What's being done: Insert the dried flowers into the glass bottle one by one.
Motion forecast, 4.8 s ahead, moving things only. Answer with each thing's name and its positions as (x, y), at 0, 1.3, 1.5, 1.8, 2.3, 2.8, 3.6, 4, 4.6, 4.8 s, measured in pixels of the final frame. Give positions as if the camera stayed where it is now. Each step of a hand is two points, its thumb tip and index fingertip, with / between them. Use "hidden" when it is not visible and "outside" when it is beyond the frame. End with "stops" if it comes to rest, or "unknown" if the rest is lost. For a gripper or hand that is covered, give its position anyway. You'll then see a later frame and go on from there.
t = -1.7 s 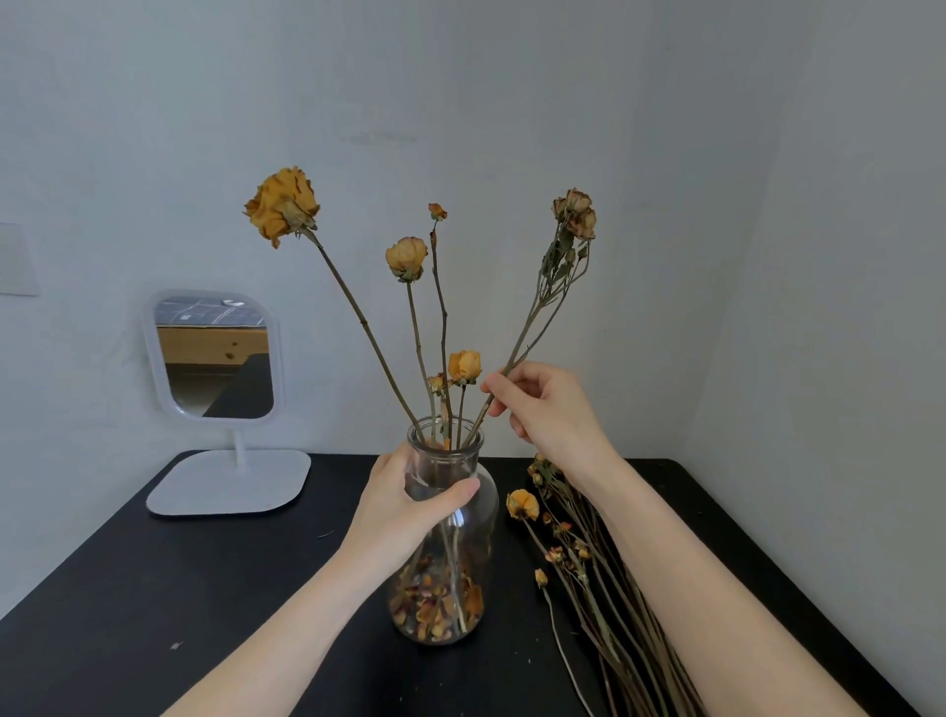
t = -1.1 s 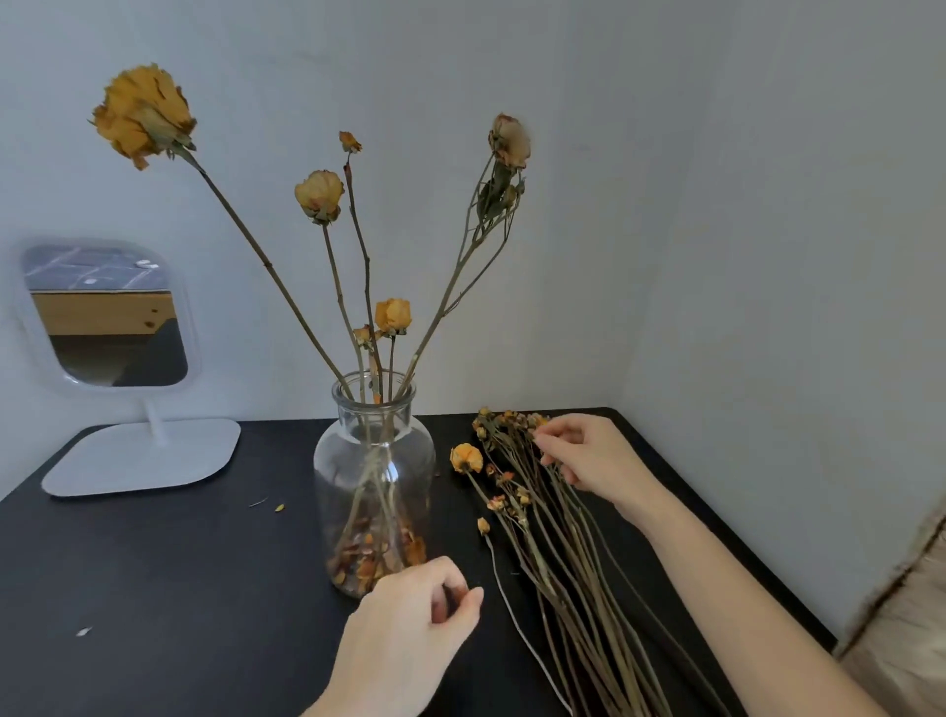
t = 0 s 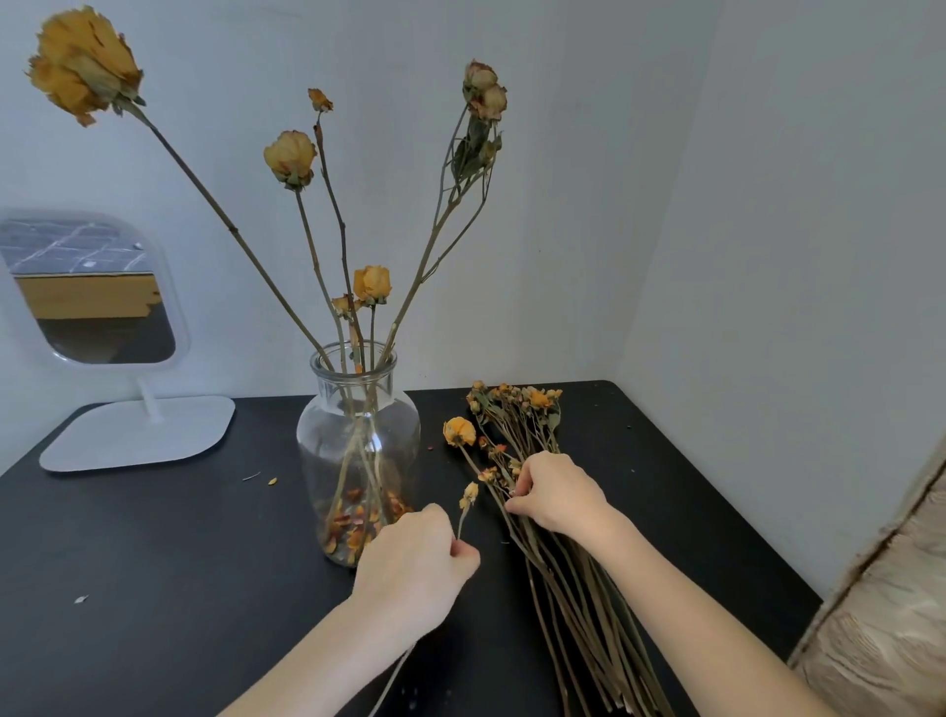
thin dried stem with small yellow bud: (430, 606) (232, 227) (286, 280) (342, 392) (365, 446) hidden hidden hidden hidden hidden
short dried stem with orange-brown bud and leaf: (532, 529) (501, 376) (504, 370) (485, 370) (449, 266) (397, 286) (366, 395) (363, 400) (366, 426) (363, 439)
left hand: (463, 531)/(452, 543) (177, 177)/(187, 180) (260, 232)/(262, 233) (330, 331)/(334, 334) (383, 415)/(351, 360) (392, 406)/(359, 360) (390, 406)/(366, 358) (392, 407)/(363, 354) (393, 396)/(367, 346) (381, 414)/(337, 353)
right hand: (505, 499)/(513, 494) (506, 289)/(498, 304) (509, 289)/(503, 306) (491, 288)/(483, 298) (528, 161)/(514, 172) (470, 185)/(463, 193) (391, 336)/(395, 343) (391, 322)/(396, 323) (392, 350)/(401, 338) (422, 364)/(426, 351)

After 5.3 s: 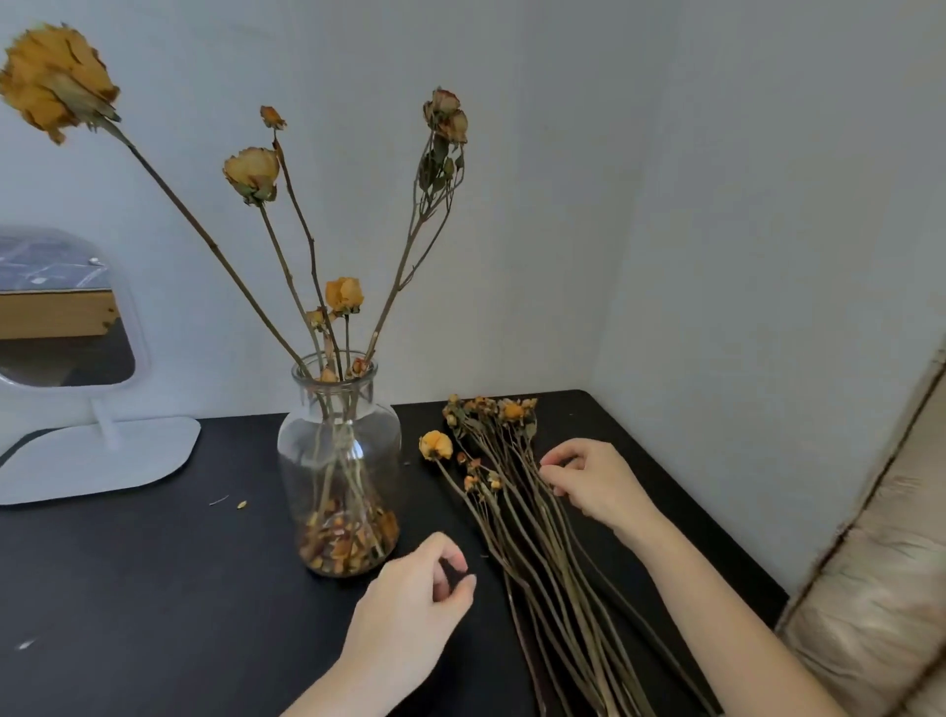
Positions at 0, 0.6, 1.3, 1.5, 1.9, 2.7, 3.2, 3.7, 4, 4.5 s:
dried yellow rose with closed bloom: (501, 562) (506, 557) (454, 547) (452, 548) (440, 514) (121, 105) (225, 181) (324, 365) (336, 378) (303, 372)
long branching dried stem with leaves and buds: hidden (561, 552) (551, 535) (562, 512) (554, 481) (491, 360) (488, 364) (484, 374) (482, 377) (583, 163)
left hand: (476, 574)/(468, 574) (490, 512)/(478, 541) (448, 475)/(447, 502) (448, 470)/(449, 497) (449, 445)/(449, 474) (117, 87)/(162, 126) (233, 183)/(251, 210) (334, 334)/(328, 340) (313, 322)/(324, 332) (377, 409)/(320, 366)
right hand: (539, 469)/(536, 464) (514, 506)/(524, 502) (519, 489)/(523, 498) (527, 467)/(528, 483) (536, 407)/(524, 421) (487, 323)/(473, 327) (482, 334)/(468, 336) (479, 342)/(464, 347) (477, 345)/(463, 349) (559, 191)/(538, 192)

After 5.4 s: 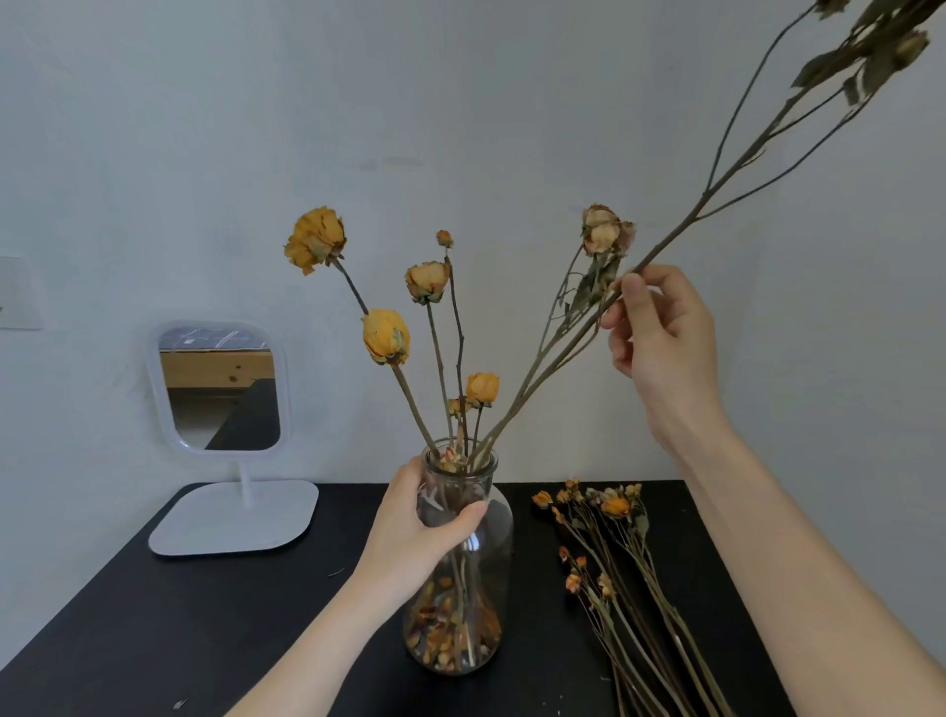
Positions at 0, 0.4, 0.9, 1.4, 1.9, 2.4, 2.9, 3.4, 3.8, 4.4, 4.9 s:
long branching dried stem with leaves and buds: (673, 237) (586, 293) (513, 411) (500, 428) (483, 434) stops
forked dried stem with small red rose: (621, 658) (621, 658) (621, 658) (621, 658) (621, 658) (621, 658) (645, 711) (646, 702) (644, 644) (447, 477) (321, 321)
slender dried stem with dark red bud: hidden hidden hidden hidden hidden hidden (669, 707) (661, 715) (683, 663) (621, 530) (598, 520)
left hand: (488, 504)/(459, 456) (488, 505)/(458, 458) (487, 503)/(461, 458) (486, 504)/(460, 459) (466, 569)/(443, 545) (611, 633)/(595, 645) (617, 638)/(592, 644) (600, 611)/(596, 623) (595, 553)/(610, 566) (400, 442)/(427, 443) (260, 244)/(281, 266)
right hand: (630, 272)/(613, 281) (553, 334)/(538, 344) (492, 407)/(489, 403) (485, 417)/(483, 419) (588, 480)/(582, 469) (690, 600)/(686, 590) (630, 641)/(631, 637) (612, 662)/(627, 673) (639, 597)/(639, 620) (618, 504)/(609, 507) (595, 495)/(589, 488)

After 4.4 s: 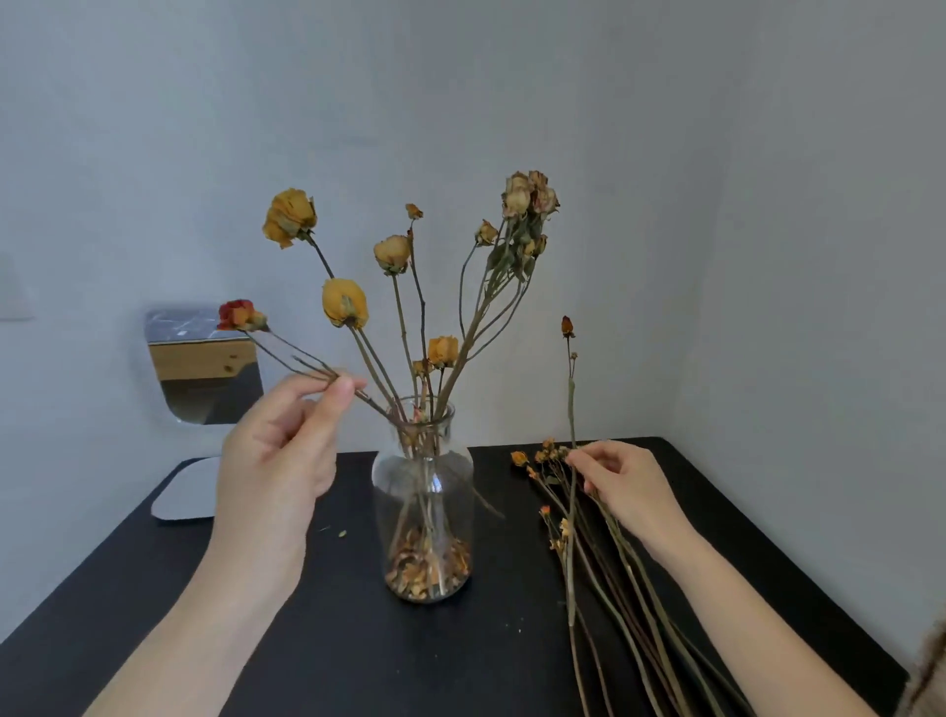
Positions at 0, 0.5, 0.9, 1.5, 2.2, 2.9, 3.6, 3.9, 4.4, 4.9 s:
clear glass bottle: (424, 504) (424, 504) (424, 504) (424, 504) (420, 506) (421, 514) (420, 515) (409, 516) (403, 515) (398, 517)
forked dried stem with small red rose: (372, 404) (245, 273) (318, 307) (406, 446) (391, 444) stops
slender dried stem with dark red bud: (572, 473) (555, 465) (560, 466) (547, 473) (581, 309) (536, 307) (481, 357) (476, 355) (453, 366) (441, 367)
left hand: (341, 383)/(369, 386) (205, 219)/(225, 237) (309, 263)/(321, 280) (396, 413)/(385, 413) (452, 443)/(421, 407) (455, 446)/(417, 411) (455, 447)/(417, 412) (432, 460)/(410, 420) (434, 451)/(394, 401) (431, 448)/(392, 395)
right hand: (568, 450)/(562, 453) (548, 443)/(545, 439) (554, 445)/(547, 446) (539, 449)/(534, 452) (569, 314)/(552, 316) (517, 316)/(504, 319) (475, 348)/(469, 353) (468, 345)/(456, 345) (440, 358)/(435, 362) (431, 363)/(427, 367)

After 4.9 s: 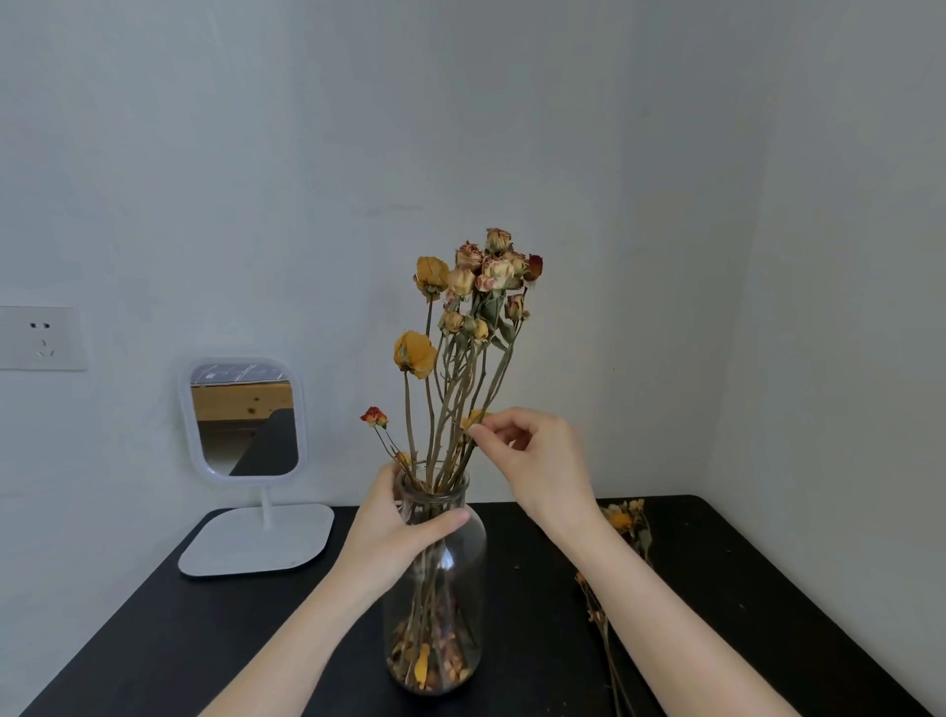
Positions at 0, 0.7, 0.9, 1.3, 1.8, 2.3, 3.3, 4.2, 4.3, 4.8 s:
slender dried stem with dark red bud: (475, 423) (492, 416) (467, 446) (448, 468) (434, 486) (420, 495) (411, 489) stops
curved dried stem with pale peach buds: hidden hidden hidden hidden hidden hidden outside outside outside (525, 682)
thin forked brown stem with tiny bud: hidden hidden hidden hidden hidden hidden outside (676, 700) (679, 692) (654, 641)
left hand: (472, 512)/(429, 454) (452, 512)/(423, 460) (466, 516)/(430, 463) (449, 517)/(416, 460) (449, 512)/(420, 461) (450, 515)/(418, 463) (630, 678)/(602, 679) (592, 677)/(586, 710) (588, 666)/(582, 704) (545, 625)/(538, 646)
right hand: (473, 424)/(468, 428) (485, 414)/(480, 416) (459, 438)/(462, 448) (444, 451)/(456, 460) (419, 465)/(424, 453) (423, 465)/(419, 458) (624, 661)/(628, 669) (621, 630)/(630, 667) (630, 623)/(636, 660) (626, 580)/(621, 603)

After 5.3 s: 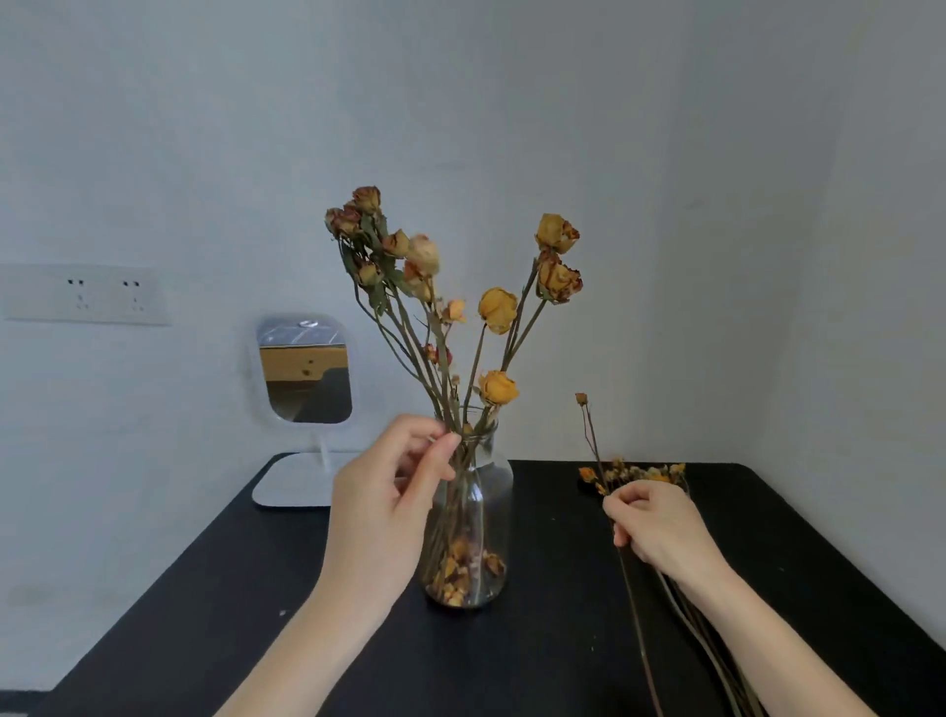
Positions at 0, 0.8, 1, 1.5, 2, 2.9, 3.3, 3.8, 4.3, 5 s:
curved dried stem with pale peach buds: (448, 429) (447, 340) (462, 363) (492, 350) (474, 399) (479, 446) (468, 456) (468, 456) (468, 456) hidden
thin forked brown stem with tiny bud: (621, 554) (616, 544) (615, 543) (608, 542) (606, 546) (596, 543) (593, 543) (590, 487) (618, 377) (646, 336)
left hand: (460, 446)/(466, 445) (451, 342)/(460, 338) (471, 368)/(474, 358) (504, 342)/(492, 333) (486, 374)/(478, 376) (520, 371)/(493, 340) (513, 383)/(481, 333) (507, 448)/(435, 417) (499, 468)/(457, 419) (489, 468)/(451, 409)
right hand: (600, 499)/(597, 508) (598, 495)/(596, 501) (595, 496)/(594, 503) (590, 500)/(588, 506) (587, 502)/(587, 508) (578, 504)/(577, 510) (574, 501)/(574, 507) (584, 437)/(583, 436) (622, 364)/(612, 362) (643, 332)/(636, 339)

